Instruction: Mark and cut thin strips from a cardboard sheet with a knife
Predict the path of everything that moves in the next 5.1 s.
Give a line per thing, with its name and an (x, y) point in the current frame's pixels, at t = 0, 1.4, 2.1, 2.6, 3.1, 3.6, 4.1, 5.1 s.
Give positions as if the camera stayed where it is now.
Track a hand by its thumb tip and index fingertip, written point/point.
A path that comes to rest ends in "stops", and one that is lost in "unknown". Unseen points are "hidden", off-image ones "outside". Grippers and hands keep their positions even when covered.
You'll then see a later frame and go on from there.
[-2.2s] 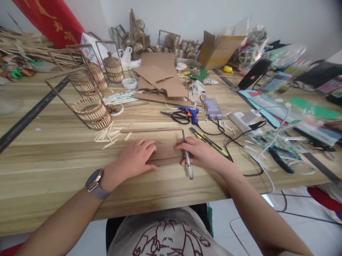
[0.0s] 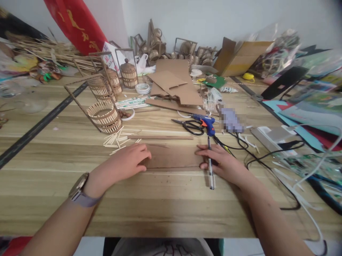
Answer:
pen with clear barrel and black grip: (210, 164) (215, 165) (219, 168) stops
right hand: (201, 163)/(195, 156) (206, 163)/(199, 154) (210, 167)/(205, 162) (211, 166)/(204, 161) stops

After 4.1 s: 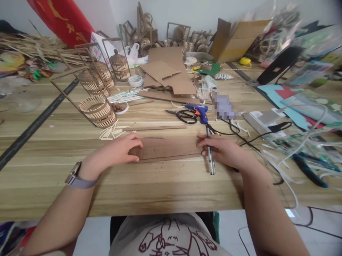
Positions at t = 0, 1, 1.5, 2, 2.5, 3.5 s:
left hand: (138, 158)/(141, 150) (137, 158)/(140, 151) (137, 158)/(139, 151) (137, 158)/(140, 151) (136, 158)/(142, 149) (142, 153)/(163, 153)

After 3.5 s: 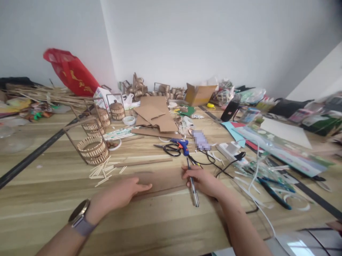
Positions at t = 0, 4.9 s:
transparent plastic ruler: (159, 186) (168, 183)
left hand: (131, 189)/(152, 187) (144, 191)/(165, 187)

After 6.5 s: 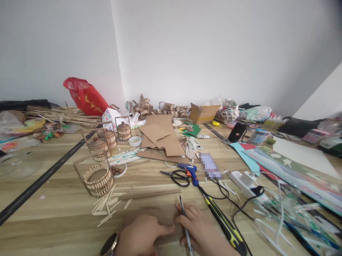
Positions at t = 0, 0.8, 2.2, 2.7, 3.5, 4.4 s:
pen with clear barrel and black grip: (186, 226) (186, 226) hidden (188, 223) (197, 226) (208, 222)
transparent plastic ruler: (171, 230) (167, 227) (181, 219) (174, 226) (175, 230) (173, 222)
left hand: outside/(174, 229) (154, 246)/(173, 228) (156, 247)/(173, 225) (157, 242)/(174, 226) (153, 232)/(173, 227) (150, 231)/(172, 227)

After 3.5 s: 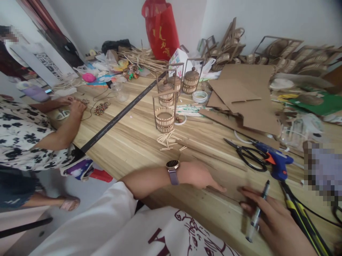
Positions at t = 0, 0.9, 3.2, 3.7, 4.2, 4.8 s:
pen with clear barrel and black grip: (258, 211) (282, 222) (249, 225) (243, 220) (279, 235) (275, 235)
transparent plastic ruler: (226, 194) (225, 188) (222, 188) (222, 187) (218, 184) (216, 185)
left hand: (203, 181)/(224, 191) (200, 179)/(222, 190) (202, 177)/(227, 191) (202, 176)/(227, 192) (203, 177)/(228, 191) (193, 173)/(215, 189)
right hand: (245, 206)/(238, 193) (276, 216)/(261, 208) (219, 199)/(216, 196) (216, 196)/(212, 194) (255, 207)/(249, 196) (253, 207)/(247, 198)

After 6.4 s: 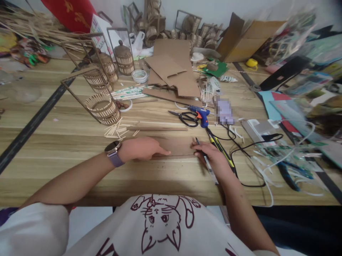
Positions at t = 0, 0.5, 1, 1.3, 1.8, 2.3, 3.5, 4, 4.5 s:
pen with clear barrel and black grip: (207, 161) (205, 159) (205, 159) (213, 165) (218, 161) (199, 165) (220, 160) (230, 167) (188, 165)
transparent plastic ruler: (170, 151) (172, 150) (178, 149) stops
left hand: (150, 152)/(171, 155) (153, 151)/(172, 154) (159, 148)/(180, 152) (157, 148)/(179, 151) (158, 147)/(180, 151) (159, 147)/(182, 151) (159, 146)/(183, 151) (159, 147)/(182, 151) (160, 149)/(182, 152)
right hand: (195, 152)/(190, 150) (194, 152)/(190, 149) (195, 151)/(189, 149) (196, 150)/(189, 141) (191, 155)/(190, 156) (179, 160)/(179, 162) (196, 155)/(197, 157) (205, 156)/(205, 157) (170, 160)/(168, 161)

